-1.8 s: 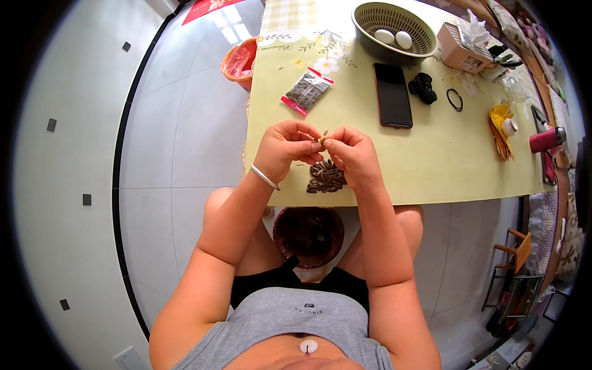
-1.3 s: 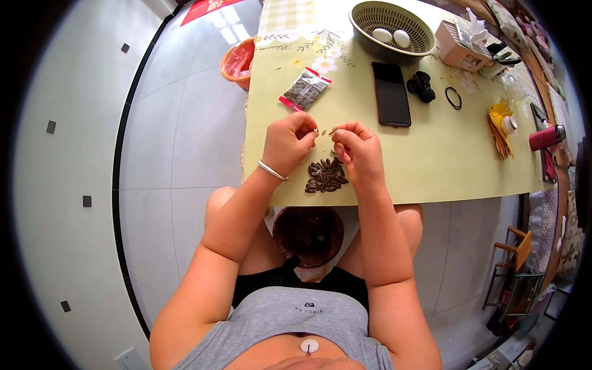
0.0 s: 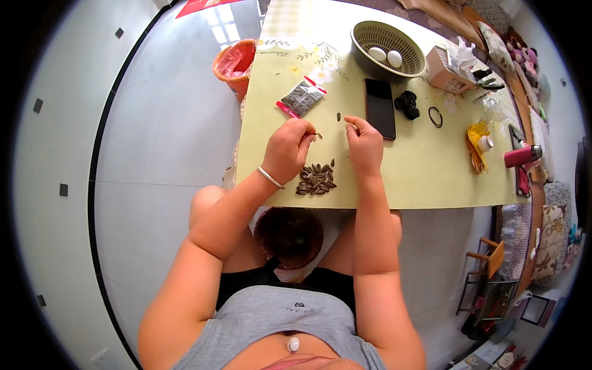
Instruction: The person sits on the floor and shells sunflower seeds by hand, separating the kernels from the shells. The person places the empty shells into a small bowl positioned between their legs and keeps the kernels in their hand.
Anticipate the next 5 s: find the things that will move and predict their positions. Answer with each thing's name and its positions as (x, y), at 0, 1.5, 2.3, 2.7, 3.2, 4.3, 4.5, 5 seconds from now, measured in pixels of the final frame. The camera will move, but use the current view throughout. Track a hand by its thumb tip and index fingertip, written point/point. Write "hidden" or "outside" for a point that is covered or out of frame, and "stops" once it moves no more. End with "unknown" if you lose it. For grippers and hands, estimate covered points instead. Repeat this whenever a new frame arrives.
handful of empty sunflower seed shells: hidden hidden hidden hidden hidden (331, 155) (346, 155) (352, 159)
left hand: (309, 135)/(311, 130) (306, 145)/(311, 137) (314, 157)/(318, 150) (319, 153)/(323, 143) (317, 147)/(320, 138) (313, 139)/(318, 133) (306, 134)/(310, 128) (318, 170)/(323, 163)
right hand: (350, 125)/(348, 117) (319, 160)/(318, 160) (320, 150)/(319, 152) (324, 147)/(324, 151) (328, 142)/(326, 144) (339, 136)/(327, 139) (353, 134)/(342, 140) (351, 139)/(344, 139)

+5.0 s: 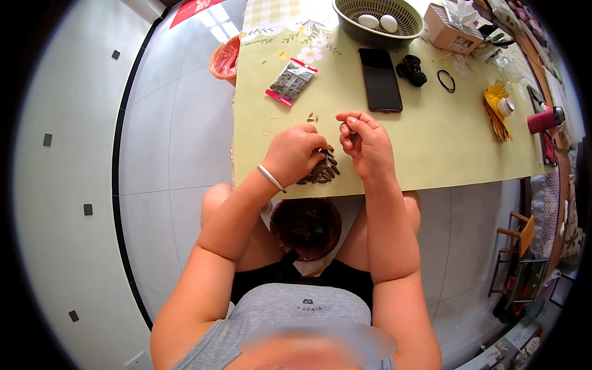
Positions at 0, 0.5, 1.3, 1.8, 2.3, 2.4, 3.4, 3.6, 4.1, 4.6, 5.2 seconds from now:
striped sunflower seed: (321, 150) (321, 129) (321, 134) (319, 130) (305, 115) (305, 113) hidden hidden hidden hidden hidden
striped sunflower seed: hidden hidden hidden hidden hidden hidden hidden (321, 152) (320, 127) (322, 131) (316, 129)
handful of empty sunflower seed shells: (354, 139) (333, 150) hidden hidden (343, 134) (344, 134) (355, 131) (350, 133) hidden hidden hidden
left hand: (320, 156)/(324, 147) (314, 130)/(321, 121) (317, 138)/(322, 129) (315, 133)/(314, 123) (304, 121)/(303, 108) (306, 121)/(305, 108) (318, 152)/(320, 149) (316, 153)/(320, 147) (315, 127)/(315, 122) (316, 134)/(321, 127) (313, 133)/(313, 124)
right hand: (351, 116)/(342, 118) (324, 130)/(321, 133) (321, 132)/(323, 135) (325, 131)/(325, 132) (347, 121)/(340, 118) (345, 120)/(336, 119) (357, 111)/(347, 117) (349, 114)/(340, 119) (323, 127)/(321, 131) stops

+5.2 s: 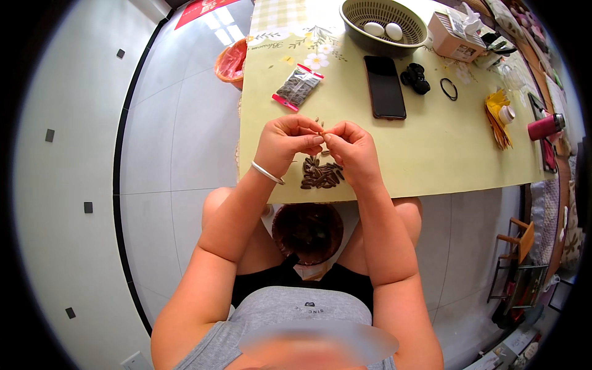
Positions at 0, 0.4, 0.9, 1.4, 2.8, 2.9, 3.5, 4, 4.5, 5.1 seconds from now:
striped sunflower seed: (326, 154) (326, 154) (326, 154) (326, 154) (328, 137) (328, 138) (325, 137) (326, 137) (325, 136) (324, 130)
left hand: (319, 138)/(318, 130) (319, 134)/(317, 129) (303, 122)/(305, 115) (306, 122)/(310, 114) (323, 140)/(327, 134) (324, 140)/(327, 135) (321, 140)/(323, 132) (321, 139)/(321, 135) (318, 131)/(318, 127) (319, 129)/(320, 126)
right hand: (327, 136)/(328, 138) (327, 135)/(327, 138) (344, 130)/(339, 124) (343, 126)/(334, 126) (328, 135)/(329, 138) (328, 136)/(329, 139) (325, 138)/(326, 139) (326, 138)/(330, 141) (328, 134)/(330, 138) (335, 134)/(333, 129)

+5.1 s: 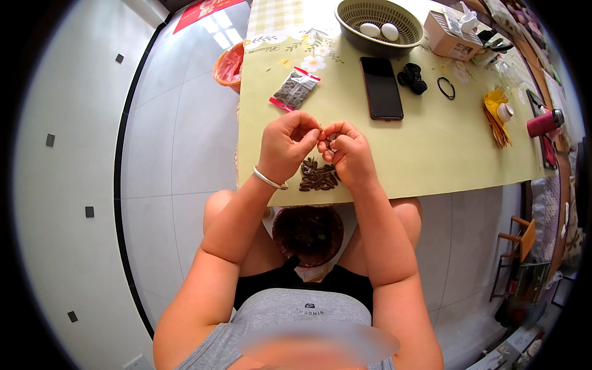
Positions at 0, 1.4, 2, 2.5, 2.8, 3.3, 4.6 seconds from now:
handful of empty sunflower seed shells: (332, 147) hidden hidden hidden hidden (339, 150) (344, 143)
left hand: (316, 132)/(317, 128) (314, 138)/(317, 130) (321, 145)/(325, 134) (320, 145)/(322, 134) (317, 141)/(317, 133) (313, 135)/(316, 124) (295, 125)/(295, 125)
right hand: (332, 136)/(330, 131) (322, 137)/(322, 140) (325, 140)/(326, 141) (324, 140)/(328, 141) (325, 140)/(328, 142) (332, 136)/(329, 132) (346, 130)/(339, 128)

